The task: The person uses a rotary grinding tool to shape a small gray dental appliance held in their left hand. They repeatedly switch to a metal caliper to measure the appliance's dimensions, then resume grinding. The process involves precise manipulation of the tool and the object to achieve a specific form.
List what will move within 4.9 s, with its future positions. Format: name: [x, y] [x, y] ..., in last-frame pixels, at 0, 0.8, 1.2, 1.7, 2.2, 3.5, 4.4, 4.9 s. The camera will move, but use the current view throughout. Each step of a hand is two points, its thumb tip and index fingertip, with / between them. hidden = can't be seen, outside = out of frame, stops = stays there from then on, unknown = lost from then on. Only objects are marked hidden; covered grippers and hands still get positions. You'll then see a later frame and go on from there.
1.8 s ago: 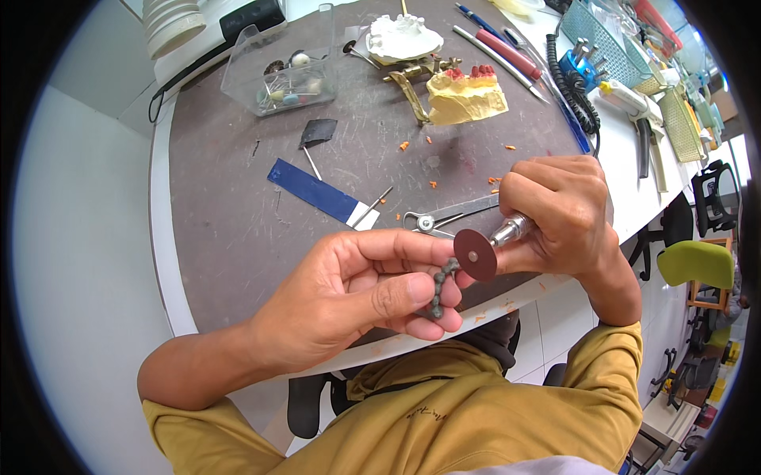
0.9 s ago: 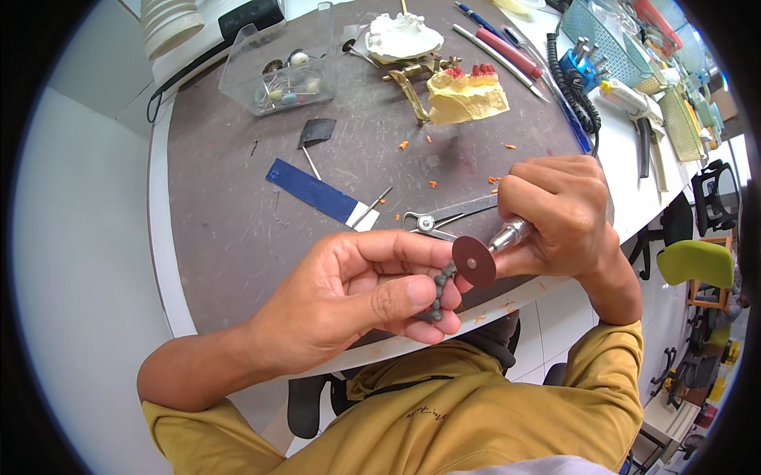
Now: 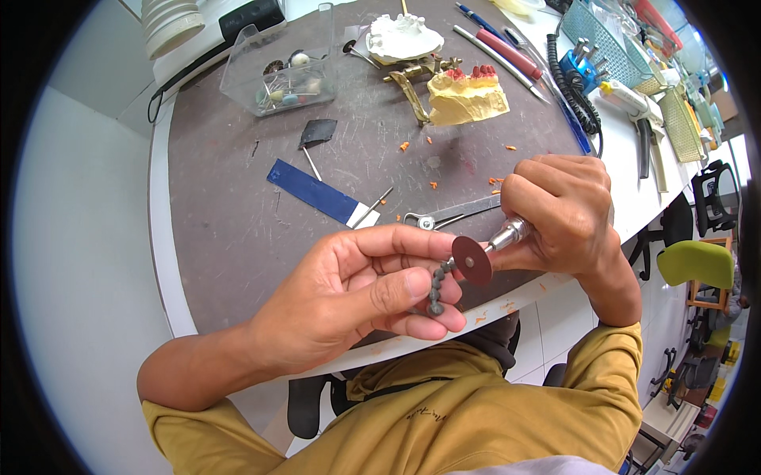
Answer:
left hand: [431, 264]/[454, 243] [433, 261]/[453, 248] [435, 266]/[452, 249] [434, 262]/[451, 246] [429, 258]/[451, 242] [429, 265]/[447, 247] [436, 273]/[450, 252] [437, 282]/[452, 254]

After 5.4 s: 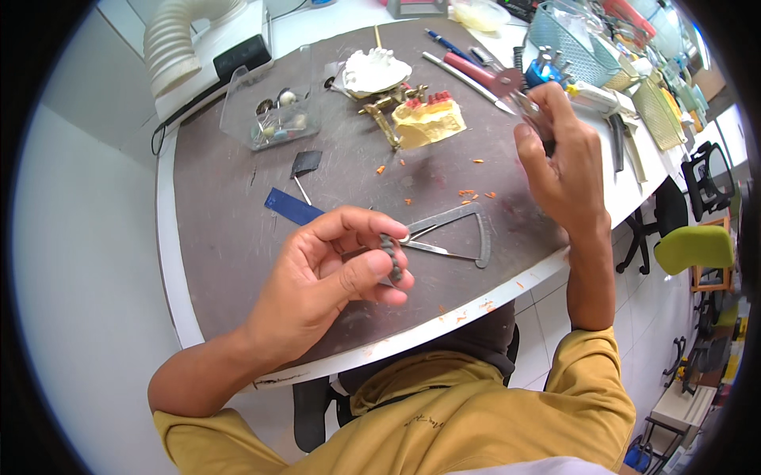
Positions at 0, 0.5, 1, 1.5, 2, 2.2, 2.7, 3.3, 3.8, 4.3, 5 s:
small gray metal dental bridge: [391, 256] [396, 259] [382, 200] [373, 185] [361, 183] [352, 177] [335, 162] [361, 185] [367, 190] [314, 162] [333, 173]
rotary handpiece with red grinding disc: [543, 128] [520, 122] [516, 122] [517, 123] [522, 139] stops
metal caliper: [448, 234] [448, 234] [448, 234] [448, 234] [448, 234] [448, 234] [409, 217] [413, 248] [441, 244] [401, 213] [411, 208]
left hand: [390, 258]/[394, 231] [404, 275]/[394, 243] [395, 203]/[388, 183] [376, 190]/[377, 160] [360, 184]/[366, 161] [348, 182]/[356, 157] [324, 160]/[338, 141] [353, 178]/[365, 161] [356, 184]/[368, 163] [299, 148]/[327, 131] [327, 161]/[350, 156]
right hand: [516, 125]/[533, 118] [511, 119]/[513, 100] [504, 121]/[509, 104] [503, 123]/[508, 105] [528, 139]/[535, 116] [436, 271]/[435, 204] [416, 230]/[406, 207] [413, 193]/[400, 226] [409, 219]/[402, 205] [396, 232]/[359, 199] [404, 217]/[368, 202]

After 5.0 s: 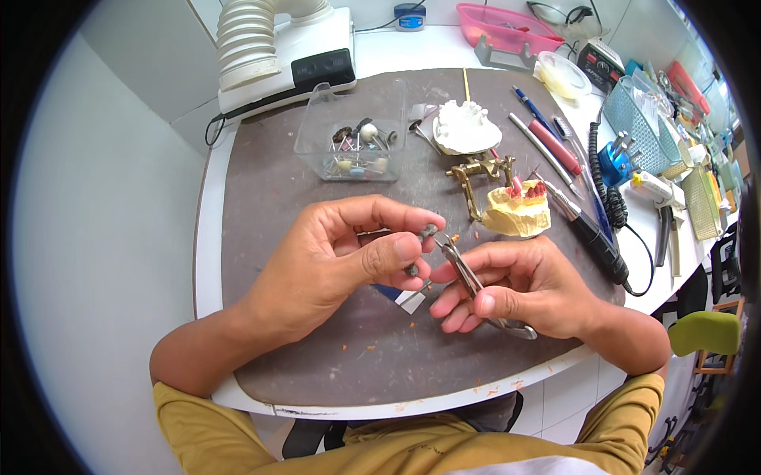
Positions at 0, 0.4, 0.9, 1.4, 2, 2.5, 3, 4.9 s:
small gray metal dental bridge: [419, 245] [417, 248] [415, 252] [416, 254] [413, 256] [401, 242] [398, 245] [409, 251]
left hand: [421, 239]/[433, 225] [416, 231]/[430, 226] [415, 232]/[429, 228] [418, 233]/[428, 232] [416, 232]/[424, 230] [401, 218]/[414, 217] [395, 218]/[413, 220] [408, 227]/[426, 226]
right hand: [475, 301]/[437, 271] [474, 298]/[438, 277] [476, 300]/[439, 280] [476, 300]/[439, 280] [491, 263]/[436, 286] [490, 226]/[430, 278] [489, 234]/[430, 281] [479, 275]/[433, 285]

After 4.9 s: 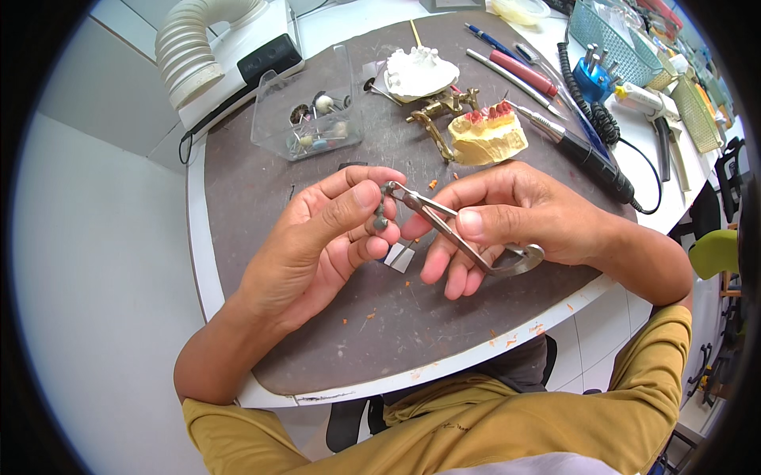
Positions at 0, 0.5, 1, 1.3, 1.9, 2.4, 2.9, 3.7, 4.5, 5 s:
small gray metal dental bridge: [380, 207] [388, 195] [408, 194] [417, 218] [407, 217] [404, 216] [377, 205] [411, 217] [398, 214] [395, 217]
left hand: [368, 181]/[396, 178] [347, 165]/[383, 170] [374, 181]/[398, 178] [405, 210]/[403, 189] [399, 213]/[401, 194] [389, 206]/[396, 187] [369, 182]/[387, 180] [395, 201]/[398, 182] [392, 205]/[398, 187] [390, 206]/[398, 190]
right hand: [454, 213]/[418, 238] [457, 188]/[417, 228] [451, 214]/[425, 234] [451, 259]/[434, 238] [458, 239]/[429, 238] [453, 236]/[429, 241] [453, 194]/[423, 229] [447, 235]/[431, 221] [454, 230]/[428, 225] [456, 223]/[426, 232]

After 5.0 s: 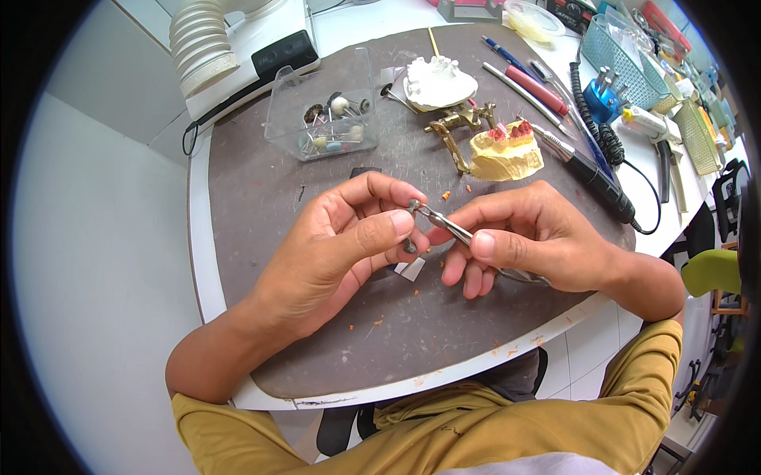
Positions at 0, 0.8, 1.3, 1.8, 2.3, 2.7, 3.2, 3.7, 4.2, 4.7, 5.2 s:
small gray metal dental bridge: [410, 227] [393, 224] [389, 223] [396, 221] [395, 222] [394, 223] [396, 223] [386, 214] [406, 214] [412, 222] [412, 214]
metal caliper: [478, 243] [501, 244] [500, 243] [490, 250] [490, 249] [492, 251] [494, 252] [517, 242] [483, 244] [488, 241] [489, 236]
left hand: [408, 216]/[413, 199] [388, 201]/[406, 192] [382, 201]/[402, 194] [398, 205]/[417, 202] [398, 204]/[417, 200] [399, 207]/[418, 203] [400, 203]/[419, 203] [380, 191]/[405, 193] [404, 212]/[412, 190] [407, 233]/[410, 205] [413, 223]/[417, 192]
right hand: [472, 237]/[438, 243] [479, 168]/[433, 250] [480, 196]/[436, 253] [480, 241]/[444, 253] [481, 243]/[442, 249] unknown

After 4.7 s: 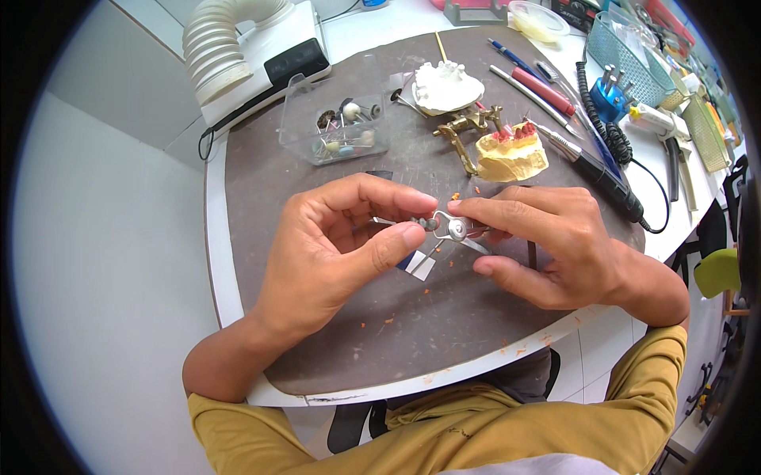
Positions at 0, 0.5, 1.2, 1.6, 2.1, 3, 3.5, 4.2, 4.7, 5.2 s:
small gray metal dental bridge: [421, 223] [421, 216] [415, 219] [450, 261] [460, 288] stops
rotary handpiece with red grinding disc: [591, 169] [591, 169] [593, 155] [604, 120] [574, 228] [564, 242] stops
left hand: [415, 234]/[419, 207] [422, 225]/[426, 195] [418, 231]/[415, 203] [435, 250]/[464, 219] [456, 275]/[481, 261] [462, 281]/[483, 270] stops
right hand: [487, 263]/[467, 207] [485, 259]/[474, 210] [559, 140]/[573, 127] [573, 109]/[585, 112] [486, 293]/[556, 234] [488, 287]/[556, 244] [490, 286]/[551, 245] stops

